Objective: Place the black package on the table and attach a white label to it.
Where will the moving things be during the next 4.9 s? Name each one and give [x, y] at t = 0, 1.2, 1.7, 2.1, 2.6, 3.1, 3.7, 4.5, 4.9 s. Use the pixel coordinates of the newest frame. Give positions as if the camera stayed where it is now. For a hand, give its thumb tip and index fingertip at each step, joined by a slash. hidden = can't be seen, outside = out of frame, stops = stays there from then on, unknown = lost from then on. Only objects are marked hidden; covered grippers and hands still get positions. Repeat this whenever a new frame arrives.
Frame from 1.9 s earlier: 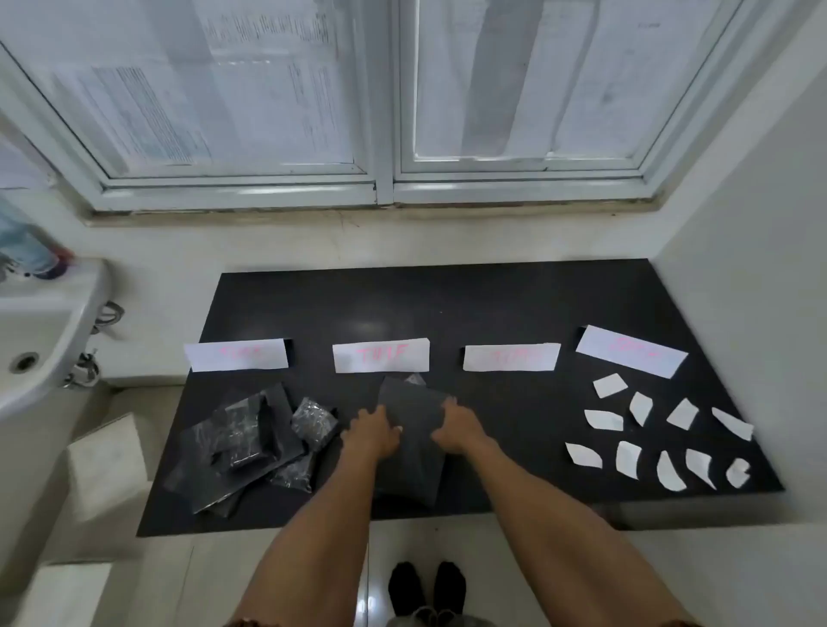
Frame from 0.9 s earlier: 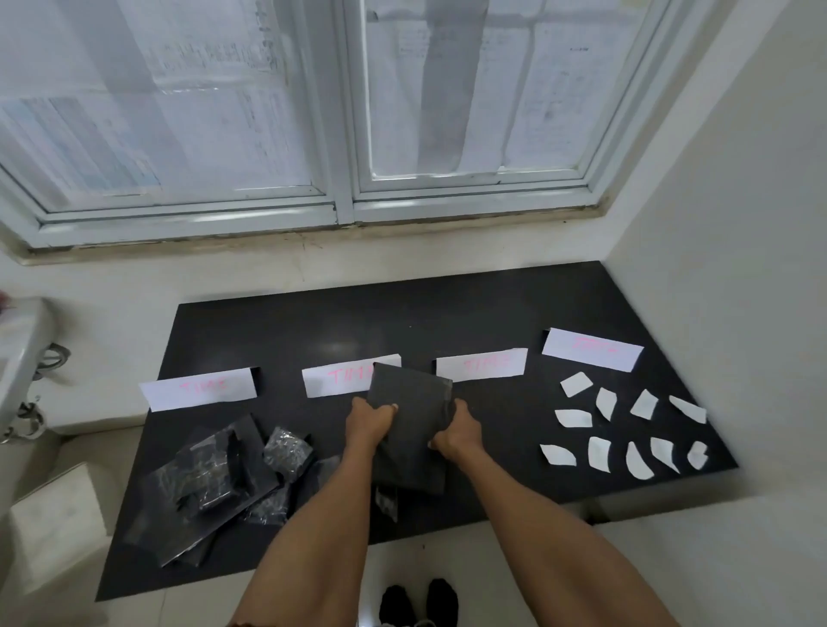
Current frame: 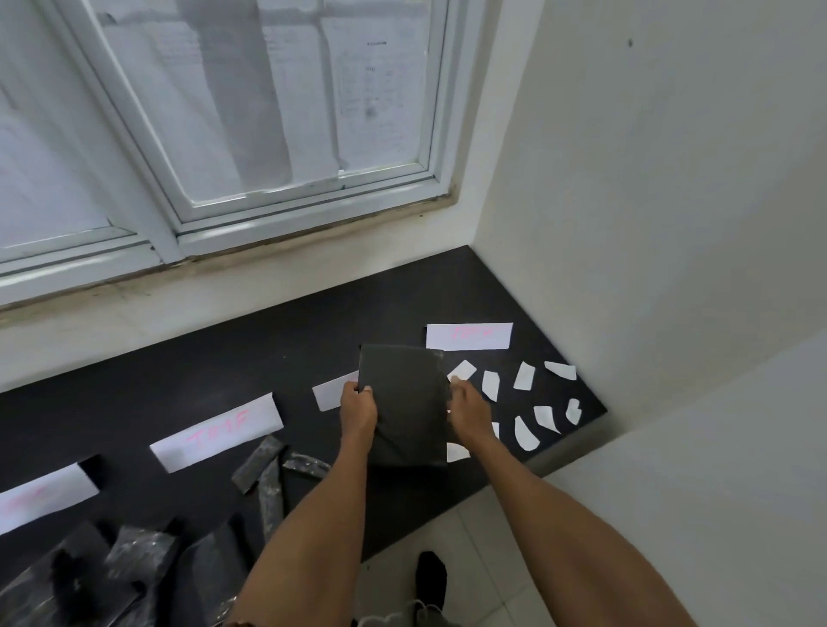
large flat black package: [403, 405] [386, 381] [367, 384] [357, 383] [352, 383] [359, 386] [370, 390] [383, 453] [399, 465]
white label: [457, 452] [417, 367] [362, 367] [344, 376] [339, 376] [351, 378] [354, 376] [373, 440] [388, 449]
left hand: [365, 390]/[371, 387] [348, 371]/[354, 368] [318, 374]/[332, 376] [305, 377]/[321, 382] [297, 372]/[310, 377] [343, 397]/[316, 369] [337, 344]/[336, 372] [363, 449]/[354, 452] [384, 446]/[375, 458]
right hand: [451, 379]/[443, 391] [420, 348]/[422, 355] [365, 373]/[380, 366] [350, 375]/[364, 374] [330, 388]/[401, 342] [348, 384]/[393, 351] [357, 342]/[401, 347] [386, 444]/[399, 428] [399, 444]/[410, 436]

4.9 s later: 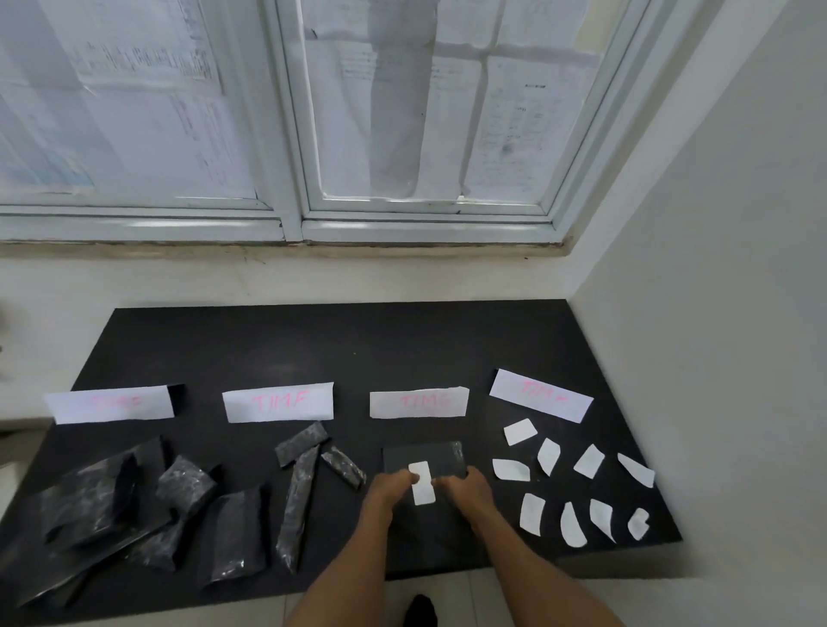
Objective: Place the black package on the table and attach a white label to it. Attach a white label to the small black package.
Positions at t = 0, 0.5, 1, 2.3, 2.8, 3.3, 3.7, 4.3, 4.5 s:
small black package: [342, 465] [342, 465] [341, 460] [416, 442] [466, 449] [463, 437] [463, 385] [431, 381] [433, 380]
white label: [510, 469] [510, 469] [510, 469] [510, 469] [510, 469] [506, 434] [465, 376] [437, 375] [441, 373]
left hand: [420, 478]/[407, 486] [419, 462]/[410, 473] [363, 463]/[345, 464] [414, 442]/[419, 441] [463, 446]/[467, 441] [460, 435]/[465, 430] [453, 370]/[467, 377] [424, 375]/[435, 381] [423, 369]/[431, 380]
right hand: [434, 482]/[448, 478] [432, 472]/[448, 467] [427, 465]/[446, 442] [435, 459]/[439, 452] [529, 467]/[531, 448] [527, 441]/[525, 432] [478, 382]/[490, 376] [445, 388]/[464, 378] [434, 397]/[462, 380]

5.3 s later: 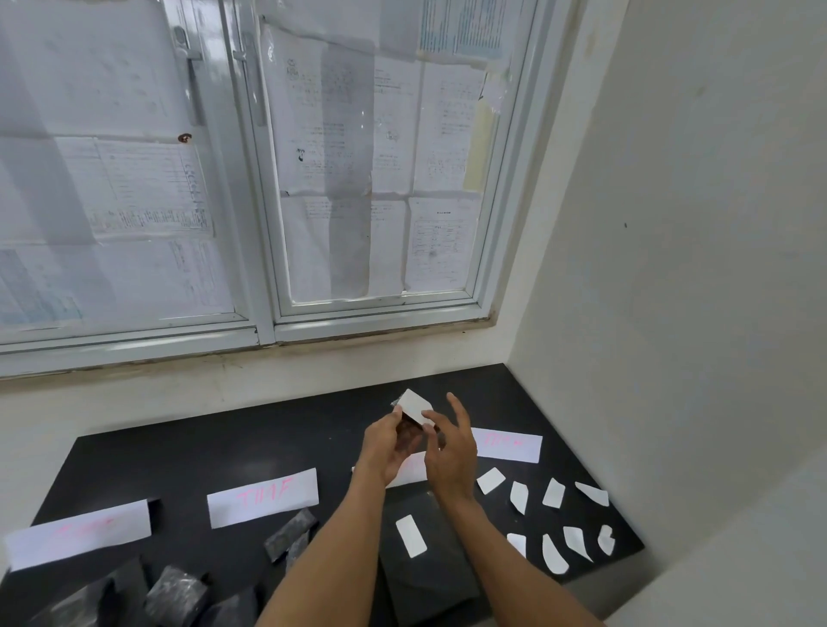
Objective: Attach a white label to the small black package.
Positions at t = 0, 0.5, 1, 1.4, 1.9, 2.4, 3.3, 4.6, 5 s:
small black package: [411, 416] [408, 424] [406, 431] [408, 433] [404, 437] [410, 432] [412, 435] [402, 458] [408, 524]
white label: [415, 407] [409, 423] [409, 432] [409, 433] [404, 435] [411, 433] [410, 433] [403, 455] [408, 520]
left hand: [400, 413]/[412, 414] [406, 408]/[400, 417] [403, 419]/[397, 426] [403, 415]/[397, 429] [400, 421]/[395, 426] [410, 421]/[400, 421] [401, 418]/[394, 424] [409, 465]/[403, 461] [415, 522]/[396, 517]
right hand: [429, 419]/[424, 413] [415, 433]/[418, 421] [408, 435]/[412, 427] [413, 435]/[414, 419] [413, 433]/[410, 435] [422, 432]/[419, 437] [408, 447]/[424, 411] [411, 487]/[415, 477] [444, 519]/[450, 507]

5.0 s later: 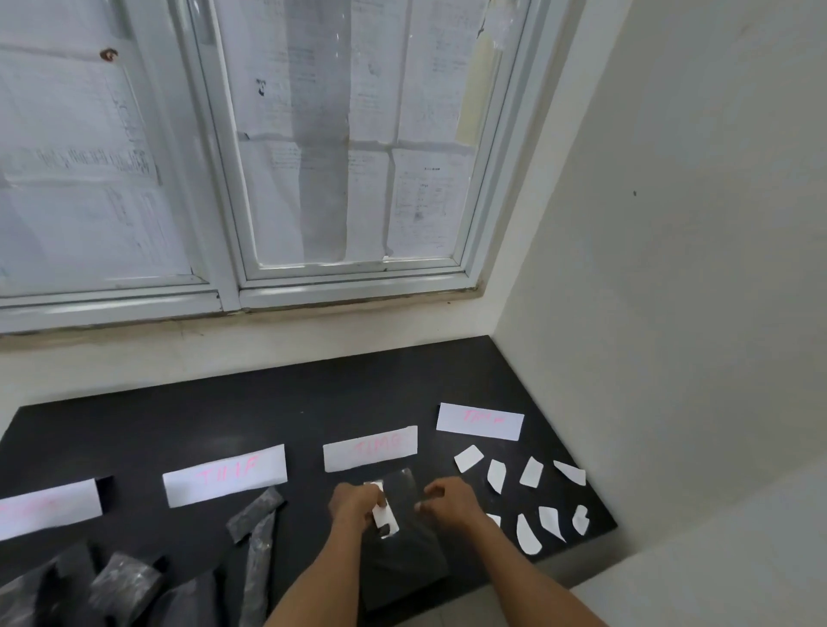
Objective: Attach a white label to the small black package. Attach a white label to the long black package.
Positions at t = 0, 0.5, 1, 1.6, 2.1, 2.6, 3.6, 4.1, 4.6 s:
long black package: [257, 571] [257, 571] [257, 571] [257, 571] [257, 571] [244, 564] [268, 471] [307, 464] [319, 452]
white label: [495, 522] [495, 522] hidden hidden [461, 509] [377, 480] [274, 454] [305, 448] [319, 441]
left hand: [386, 510]/[367, 502] [379, 502]/[367, 502] [366, 503]/[366, 501] [329, 521]/[332, 517] [280, 538]/[276, 526] [256, 571]/[252, 569] [271, 451]/[286, 454] [301, 437]/[312, 445] [312, 425]/[317, 439]
right hand: [417, 508]/[425, 494] [464, 513]/[468, 508] [476, 516]/[477, 517] [470, 533]/[481, 527] [471, 523]/[493, 517] [388, 490]/[387, 495] [285, 459]/[310, 442] [312, 456]/[338, 438] [335, 449]/[342, 429]

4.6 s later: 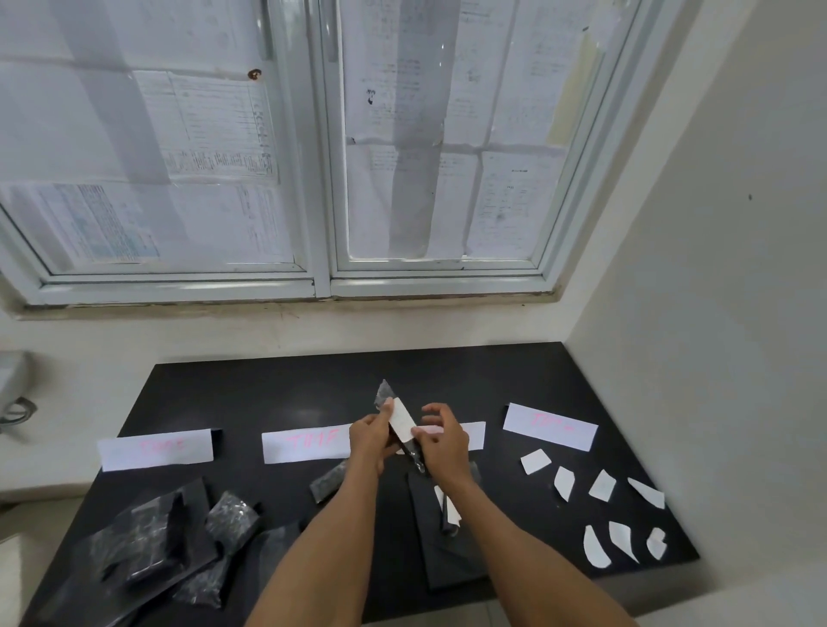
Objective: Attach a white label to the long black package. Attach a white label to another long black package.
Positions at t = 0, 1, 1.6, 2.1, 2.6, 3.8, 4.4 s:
long black package: [402, 428] [419, 436] [488, 497] [475, 509] [479, 520] stops
narrow black package: [329, 482] [329, 482] [329, 482] [329, 482] [339, 479] [447, 453] [516, 472]
white label: [402, 419] [424, 437] [485, 488] [473, 501] stops
left hand: [395, 404]/[398, 418] [416, 418]/[408, 430] [415, 452]/[406, 463] [357, 493]/[356, 504] [317, 475]/[315, 471] [451, 471]/[449, 457] [540, 486]/[536, 473]
right hand: [415, 428]/[422, 411] [421, 448]/[435, 440] [481, 509]/[496, 516] [468, 515]/[489, 521] [359, 470]/[366, 455] [487, 462]/[488, 452] [618, 556]/[621, 559]

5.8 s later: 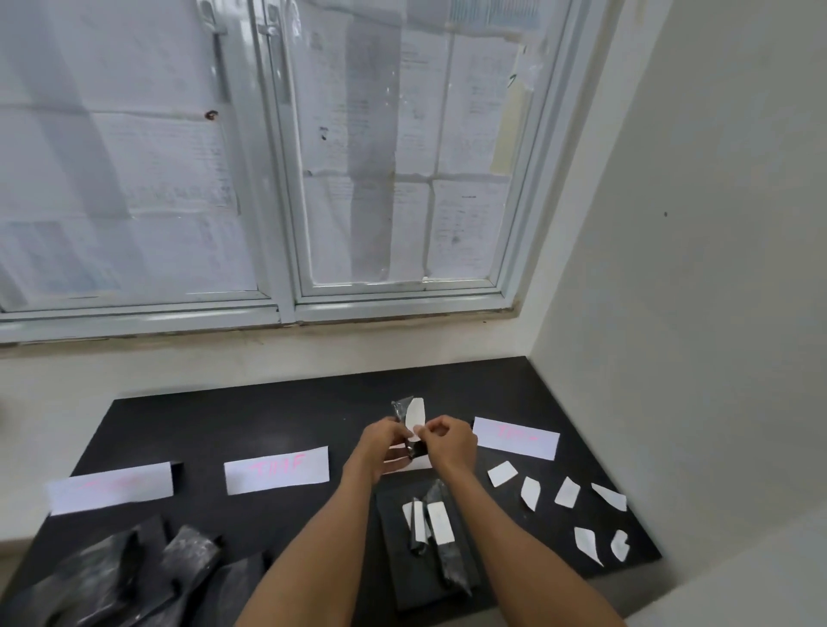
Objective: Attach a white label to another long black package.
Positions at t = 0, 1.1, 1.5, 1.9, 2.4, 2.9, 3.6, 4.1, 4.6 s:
narrow black package: [408, 427] [403, 428] [407, 426] [401, 425] [410, 431] [415, 429] [410, 430] [421, 441] [434, 449]
white label: [415, 415] [410, 421] [413, 421] [410, 412] [413, 429] [419, 426] [413, 425] [422, 439] [436, 448]
left hand: [409, 439]/[414, 429] [396, 418]/[402, 424] [396, 415]/[407, 424] [391, 422]/[406, 430] [395, 420]/[413, 428] [422, 424]/[422, 430] [403, 410]/[404, 427] [416, 428]/[414, 433] [422, 446]/[419, 431]
right hand: [418, 425]/[423, 430] [405, 437]/[422, 434] [417, 432]/[426, 431] [424, 422]/[428, 421] [423, 431]/[426, 436] [428, 430]/[430, 434] [409, 443]/[440, 413] [444, 434]/[439, 430] [439, 464]/[448, 451]

